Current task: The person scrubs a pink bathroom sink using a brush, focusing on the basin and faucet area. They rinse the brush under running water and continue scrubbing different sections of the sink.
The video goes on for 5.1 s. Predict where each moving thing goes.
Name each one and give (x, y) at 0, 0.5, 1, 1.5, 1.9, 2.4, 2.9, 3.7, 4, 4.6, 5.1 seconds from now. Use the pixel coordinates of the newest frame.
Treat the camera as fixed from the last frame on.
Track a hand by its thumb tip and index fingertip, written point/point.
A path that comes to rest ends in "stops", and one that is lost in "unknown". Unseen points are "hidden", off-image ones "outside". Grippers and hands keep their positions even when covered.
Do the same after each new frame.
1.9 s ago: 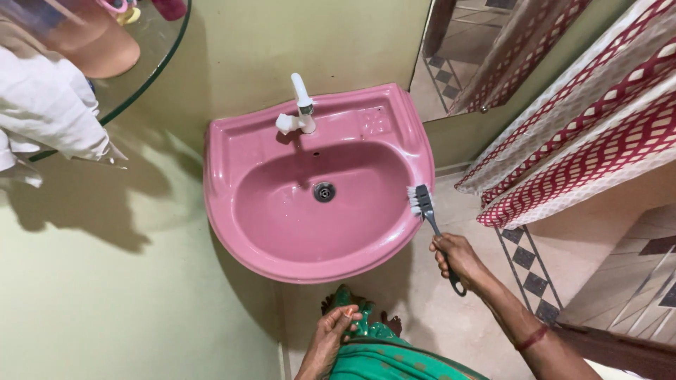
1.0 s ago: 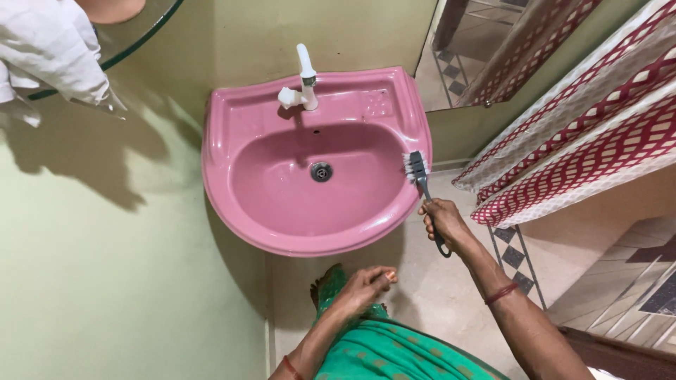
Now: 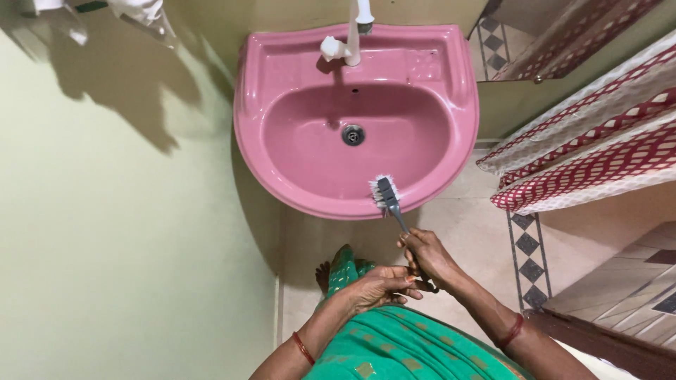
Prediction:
grey scrub brush with white bristles: (402, 225) (338, 221) (303, 199) (267, 149) (274, 173) (282, 192) (302, 204) (305, 215) (325, 225) (317, 226) (378, 241)
left hand: (408, 280)/(419, 278) (353, 267)/(363, 260) (319, 239)/(328, 233) (278, 190)/(287, 185) (287, 219)/(291, 217) (292, 234)/(301, 231) (282, 243)/(298, 238) (279, 215)/(277, 185) (289, 231)/(294, 198) (285, 239)/(284, 203) (348, 245)/(351, 217)
right hand: (405, 235)/(402, 248) (343, 230)/(342, 240) (305, 205)/(306, 216) (267, 150)/(265, 162) (276, 176)/(273, 189) (283, 196)/(282, 210) (305, 208)/(308, 222) (305, 220)/(304, 231) (337, 236)/(338, 247) (327, 236)/(331, 243) (391, 248)/(389, 255)

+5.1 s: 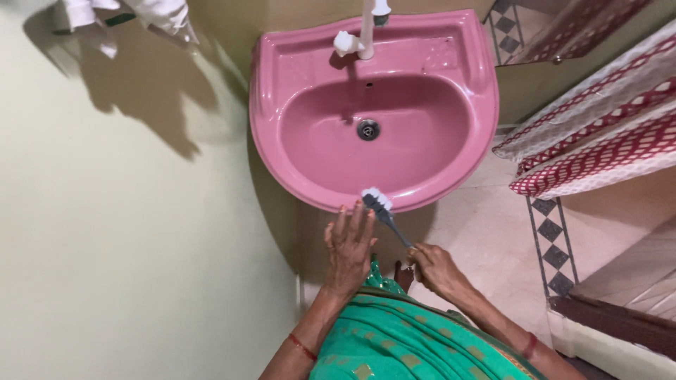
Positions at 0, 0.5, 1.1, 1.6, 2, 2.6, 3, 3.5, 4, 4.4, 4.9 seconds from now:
grey scrub brush with white bristles: (399, 234) (476, 211) (489, 184) (492, 170) (485, 113) (487, 57) (491, 113) (498, 73) (507, 73) (502, 84) (477, 58)
left hand: (369, 240)/(371, 212) (346, 256)/(338, 229) (334, 250)/(326, 223) (317, 230)/(304, 203) (332, 222)/(320, 194) (358, 225)/(346, 197) (337, 239)/(322, 214) (343, 242)/(330, 216) (359, 239)/(346, 211) (382, 238)/(376, 213) (469, 152)/(458, 137)
right hand: (413, 241)/(411, 248) (484, 228)/(477, 241) (491, 198)/(486, 208) (496, 179)/(488, 191) (490, 126)/(483, 139) (491, 65)/(484, 75) (497, 124)/(488, 135) (502, 77)/(495, 91) (513, 79)/(506, 95) (506, 92)/(496, 105) (481, 68)/(471, 85)

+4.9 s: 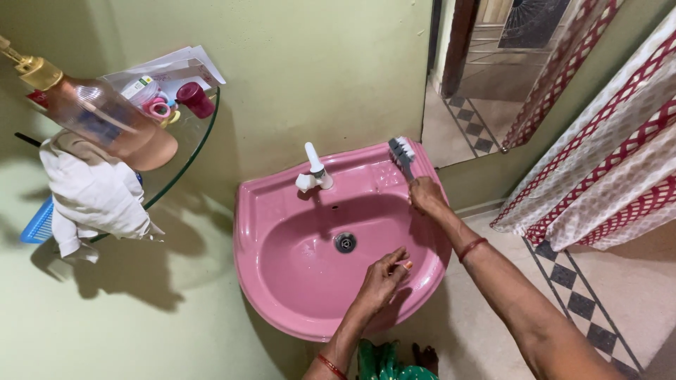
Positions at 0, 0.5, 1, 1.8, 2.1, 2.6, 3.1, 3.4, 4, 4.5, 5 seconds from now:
grey scrub brush with white bristles: (409, 174) (384, 197) (394, 184) (354, 191) (352, 190) (358, 192) (358, 191) (372, 188) (386, 192) (385, 194) (362, 195)
left hand: (410, 265)/(404, 248) (404, 255)/(394, 243) (394, 247)/(384, 236) (350, 235)/(349, 225) (355, 224)/(362, 221) (357, 223)/(369, 226) (361, 229)/(373, 231) (372, 220)/(383, 228) (387, 222)/(397, 231) (382, 228)/(393, 238) (374, 229)/(384, 235)
right hand: (414, 181)/(411, 196) (396, 199)/(393, 212) (400, 190)/(395, 201) (357, 196)/(352, 205) (358, 191)/(351, 197) (360, 194)/(356, 197) (362, 196)/(356, 201) (373, 190)/(368, 197) (386, 194)/(381, 200) (384, 196)/(377, 202) (366, 198)/(361, 207)

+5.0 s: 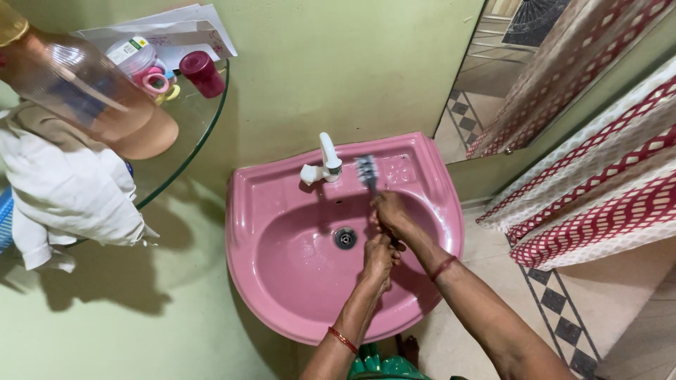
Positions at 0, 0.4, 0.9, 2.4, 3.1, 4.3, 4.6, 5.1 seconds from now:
grey scrub brush with white bristles: (375, 195) (413, 188) (401, 212) (300, 237) (289, 219) (279, 239) (303, 235) (351, 225)
left hand: (388, 233)/(398, 239) (403, 245)/(413, 250) (402, 255)/(408, 251) (328, 271)/(335, 266) (306, 258)/(317, 252) (303, 278)/(308, 269) (326, 276)/(336, 270) (364, 271)/(373, 267)
right hand: (378, 198)/(371, 207) (416, 186)/(412, 198) (403, 215)/(400, 222) (300, 241)/(305, 248) (288, 221)/(292, 234) (278, 240)/(281, 246) (304, 239)/(305, 246) (348, 229)/(351, 235)

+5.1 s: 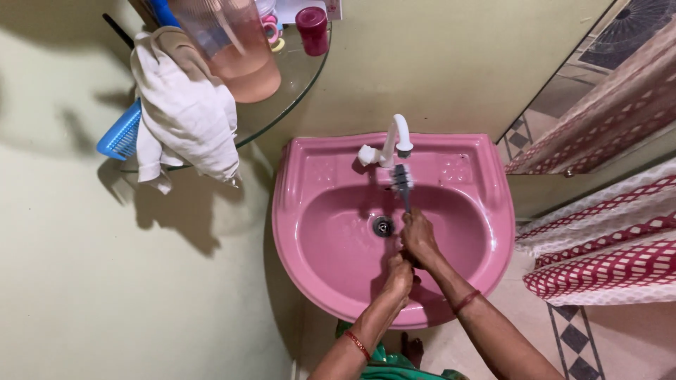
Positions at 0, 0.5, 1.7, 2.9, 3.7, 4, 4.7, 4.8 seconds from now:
grey scrub brush with white bristles: (408, 210) (409, 208) (395, 210) (447, 212) (433, 205) (451, 207) (437, 204) (419, 220)
left hand: (409, 258)/(419, 256) (413, 255)/(421, 250) (393, 260)/(398, 263) (429, 256)/(433, 261) (434, 254)/(441, 256) (440, 256)/(446, 259) (426, 244)/(437, 254) (410, 242)/(424, 251)
right hand: (407, 213)/(407, 220) (415, 214)/(410, 212) (395, 216)/(394, 219) (445, 219)/(436, 222) (437, 210)/(431, 216) (452, 212)/(443, 218) (442, 211)/(433, 214) (422, 221)/(414, 227)

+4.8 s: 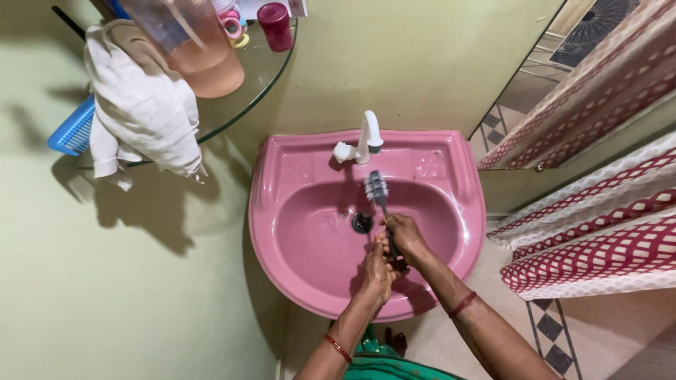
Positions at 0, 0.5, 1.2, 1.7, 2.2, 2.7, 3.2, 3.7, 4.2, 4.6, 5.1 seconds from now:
grey scrub brush with white bristles: (386, 215) (334, 255) (324, 260) (326, 262) (327, 261) (330, 262) (335, 265) (336, 266) (335, 269) (360, 262) (417, 225)
left hand: (377, 238)/(392, 245) (337, 263)/(354, 270) (326, 272)/(345, 281) (327, 274)/(345, 282) (329, 273)/(347, 282) (332, 272)/(349, 282) (336, 275)/(354, 285) (337, 278)/(354, 286) (337, 280)/(353, 288) (352, 272)/(374, 286) (412, 245)/(421, 251)
right hand: (388, 216)/(381, 223) (336, 164)/(333, 144) (338, 154)/(335, 144) (341, 156)/(335, 142) (342, 151)/(335, 141) (356, 151)/(350, 139) (376, 162)/(369, 157) (419, 155)/(408, 155) (384, 167)/(377, 166) (430, 174)/(426, 177) (416, 228)/(408, 227)

